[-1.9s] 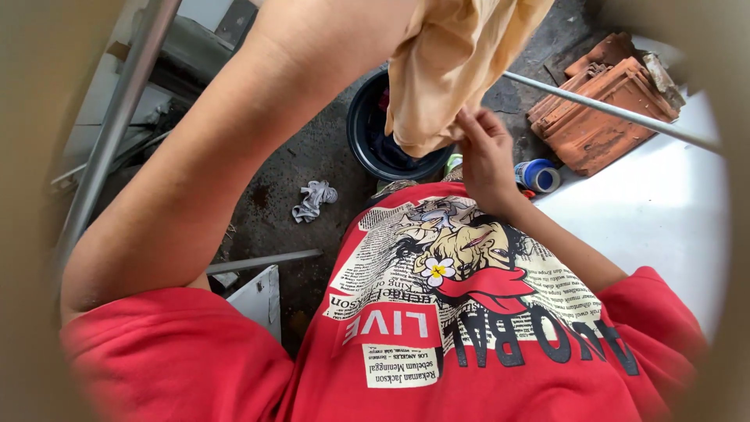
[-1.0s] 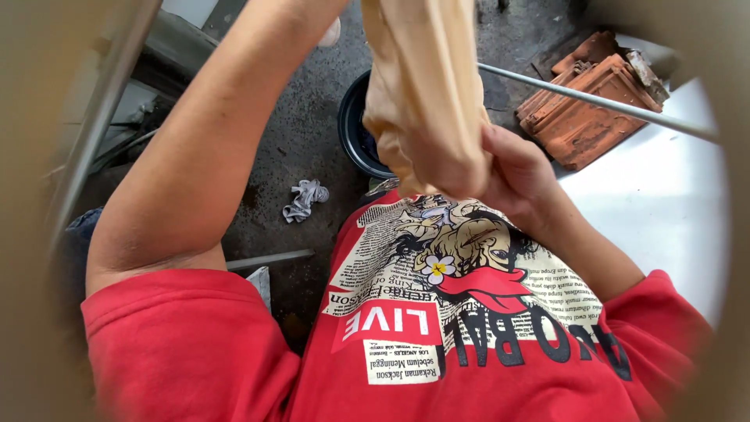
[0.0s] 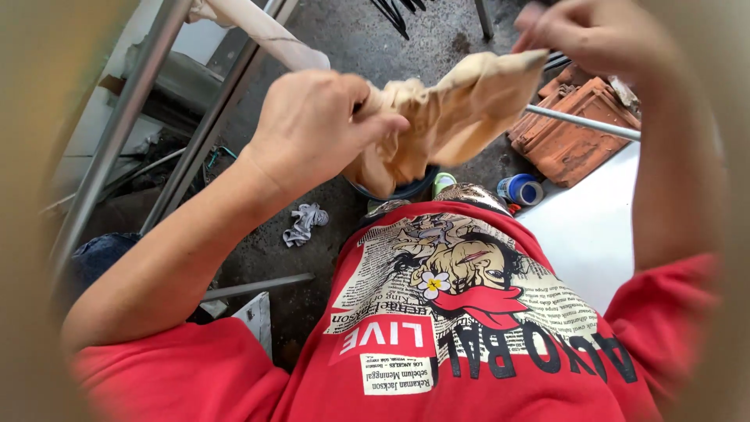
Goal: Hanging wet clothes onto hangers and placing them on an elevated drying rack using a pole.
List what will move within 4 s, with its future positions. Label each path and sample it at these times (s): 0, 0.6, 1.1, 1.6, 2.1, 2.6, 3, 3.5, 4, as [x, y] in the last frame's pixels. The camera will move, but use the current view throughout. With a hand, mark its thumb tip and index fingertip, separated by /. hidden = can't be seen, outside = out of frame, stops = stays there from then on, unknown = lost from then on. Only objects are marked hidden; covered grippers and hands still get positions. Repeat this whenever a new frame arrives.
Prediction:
pale yellow T-shirt: [451, 117] [420, 153] [461, 89] [467, 181] [451, 105] [405, 172] [424, 181] [460, 128] [488, 135]
left hand: [392, 121]/[365, 115] [379, 191]/[349, 194] [375, 154]/[356, 161] [410, 210]/[398, 204] [361, 154]/[352, 168] [370, 202]/[365, 193] [363, 216]/[349, 227] [374, 202]/[349, 201] [364, 183]/[357, 167]
right hand: [539, 29]/[536, 40] [432, 127]/[446, 129] [548, 42]/[552, 47] [493, 158]/[517, 161] [553, 117]/[557, 109] [503, 104]/[516, 117] [433, 144]/[438, 130] unknown

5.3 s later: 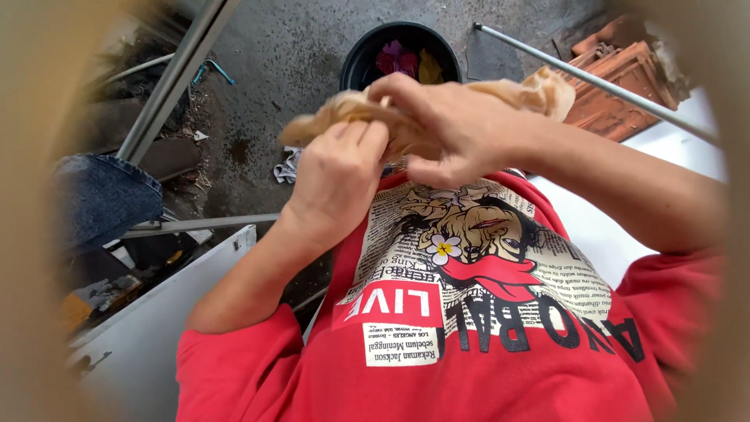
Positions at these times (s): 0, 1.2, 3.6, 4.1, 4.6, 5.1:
pale yellow T-shirt: [404, 127] [474, 98] [579, 48] [518, 26] [465, 117] [680, 110]
black plastic hanger: hidden [549, 97] hidden hidden [662, 67] [521, 112]
left hand: [381, 148]/[383, 132] [430, 73]/[442, 59] [417, 9]/outside outside [331, 96]/[305, 107] [519, 139]/[514, 111]
right hand: [407, 159]/[378, 112] [560, 118]/[556, 96] unknown

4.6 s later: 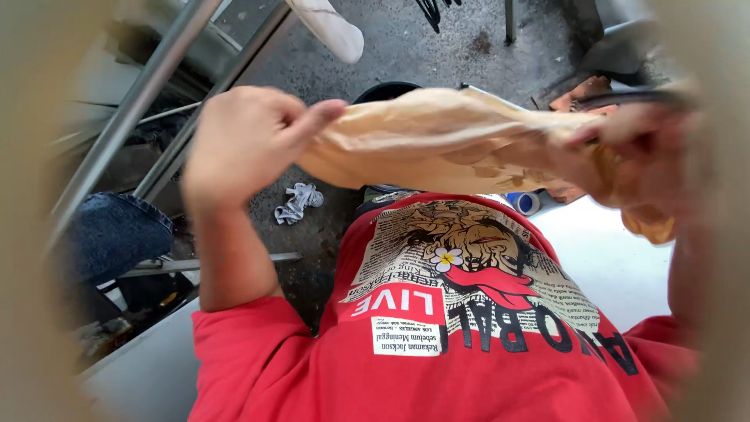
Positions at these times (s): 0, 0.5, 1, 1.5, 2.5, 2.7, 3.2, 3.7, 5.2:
pale yellow T-shirt: [457, 143] [641, 134] [452, 142] [441, 112] [412, 114] [403, 132] [469, 85] [458, 127] [428, 118]
black plastic hanger: [627, 100] [506, 138] [370, 164] [333, 175] [342, 154] [337, 158] [320, 173] [367, 177] [326, 171]
left hand: [336, 126]/[311, 136] [506, 161]/[500, 137] [393, 167]/[352, 180] [358, 162]/[357, 152] [338, 158]/[327, 156] [330, 160]/[321, 160] [353, 166]/[348, 160] [383, 196]/[372, 181] [354, 160]/[346, 152]
right hand: [672, 145]/[660, 136] [514, 144]/[502, 130] [516, 109]/[528, 96] [503, 54]/[508, 44] [506, 82]/[498, 59] [488, 85]/[492, 75] [531, 43]/[535, 44] [520, 74]/[524, 75] [508, 63]/[493, 70]

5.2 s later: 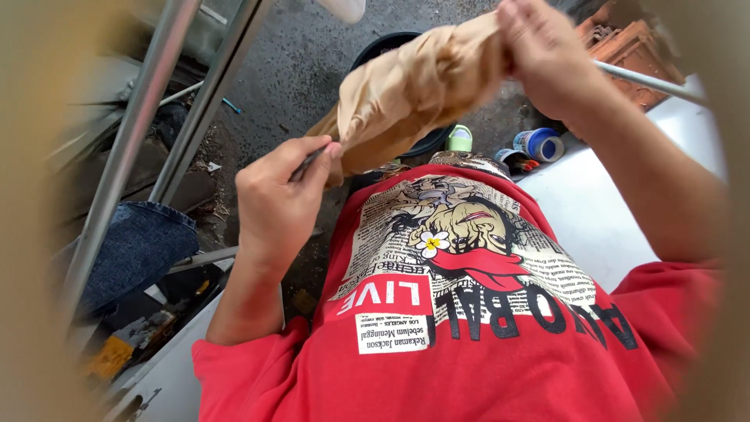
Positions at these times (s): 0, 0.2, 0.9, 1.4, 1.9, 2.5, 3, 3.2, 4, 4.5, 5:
pale yellow T-shirt: [416, 91] [438, 107] [460, 89] [470, 79] [455, 143] [433, 181] [438, 129] [424, 146] [481, 84] [471, 73] [467, 96]
black plastic hanger: [307, 164] [313, 160] [350, 180] [337, 171] [381, 197] [384, 216] [390, 199] [395, 197] [371, 150] [360, 115] [403, 129]
left hand: [335, 149]/[326, 141] [335, 148]/[325, 138] [373, 174]/[366, 160] [353, 167]/[344, 153] [375, 251]/[382, 230] [375, 269]/[387, 251] [378, 242]/[389, 224] [383, 238]/[394, 218] [369, 162]/[361, 140] [340, 132]/[329, 109] [424, 139]/[418, 120]
right hand: [499, 19]/[483, 30] [505, 59]/[472, 75] [553, 39]/[535, 54] [579, 65]/[556, 62] [600, 122]/[586, 113] [404, 146]/[396, 142] [517, 142]/[524, 126] [505, 181]/[506, 138] [563, 56]/[576, 41] [524, 84]/[532, 16] [460, 133]/[453, 62]

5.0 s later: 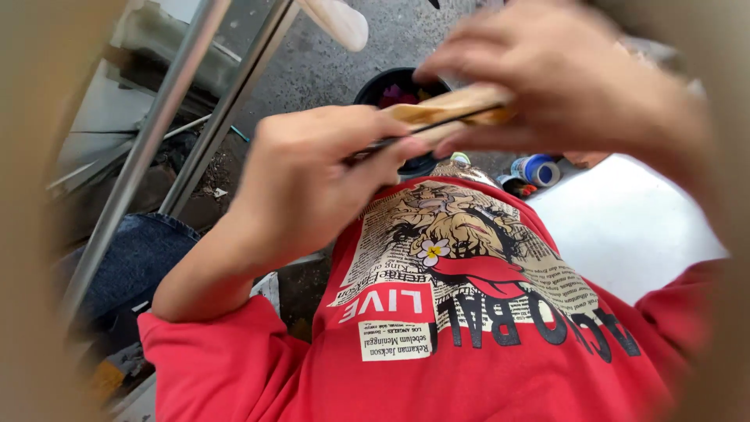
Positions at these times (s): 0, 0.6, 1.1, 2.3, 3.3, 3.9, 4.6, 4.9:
pale yellow T-shirt: [451, 111] [451, 114] [462, 101] [455, 131] [463, 123] [472, 118] [461, 123] [447, 96]
black plastic hanger: [393, 141] [443, 155] [454, 133] [466, 103] [468, 103] [471, 100] [496, 94] [565, 56]
left hand: [412, 149]/[405, 132] [406, 98]/[417, 83] [397, 81]/[384, 83] [388, 130]/[406, 116] [386, 125]/[406, 107] [426, 115]/[414, 105] [414, 116]/[414, 81] [363, 129]/[350, 84]
right hand: [447, 144]/[437, 81] [480, 140]/[478, 128] [494, 131]/[502, 128] [496, 126]/[507, 119] [510, 120]/[526, 114] [505, 119]/[486, 101] [535, 116]/[523, 112] [582, 72]/[573, 70]

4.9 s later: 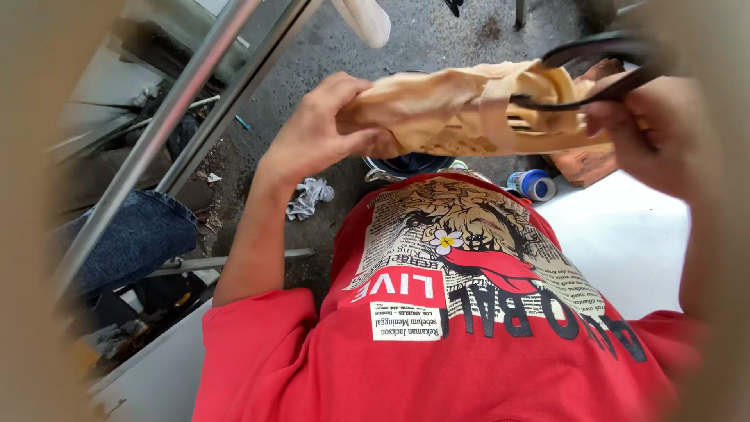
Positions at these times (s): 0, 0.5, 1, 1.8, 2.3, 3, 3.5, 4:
pale yellow T-shirt: [469, 111] [486, 103] [505, 133] [470, 113] [459, 119] [469, 117] [473, 124] [492, 112]
black plastic hanger: [586, 88] hidden hidden [446, 70] [386, 45] [368, 54] [377, 61] [354, 25]
left hand: [382, 133]/[375, 88] [342, 117]/[344, 96] [387, 156]/[381, 69] [365, 113]/[347, 109] [308, 85]/[282, 84] [290, 88]/[269, 91] [297, 94]/[284, 83] [281, 62]/[270, 66]

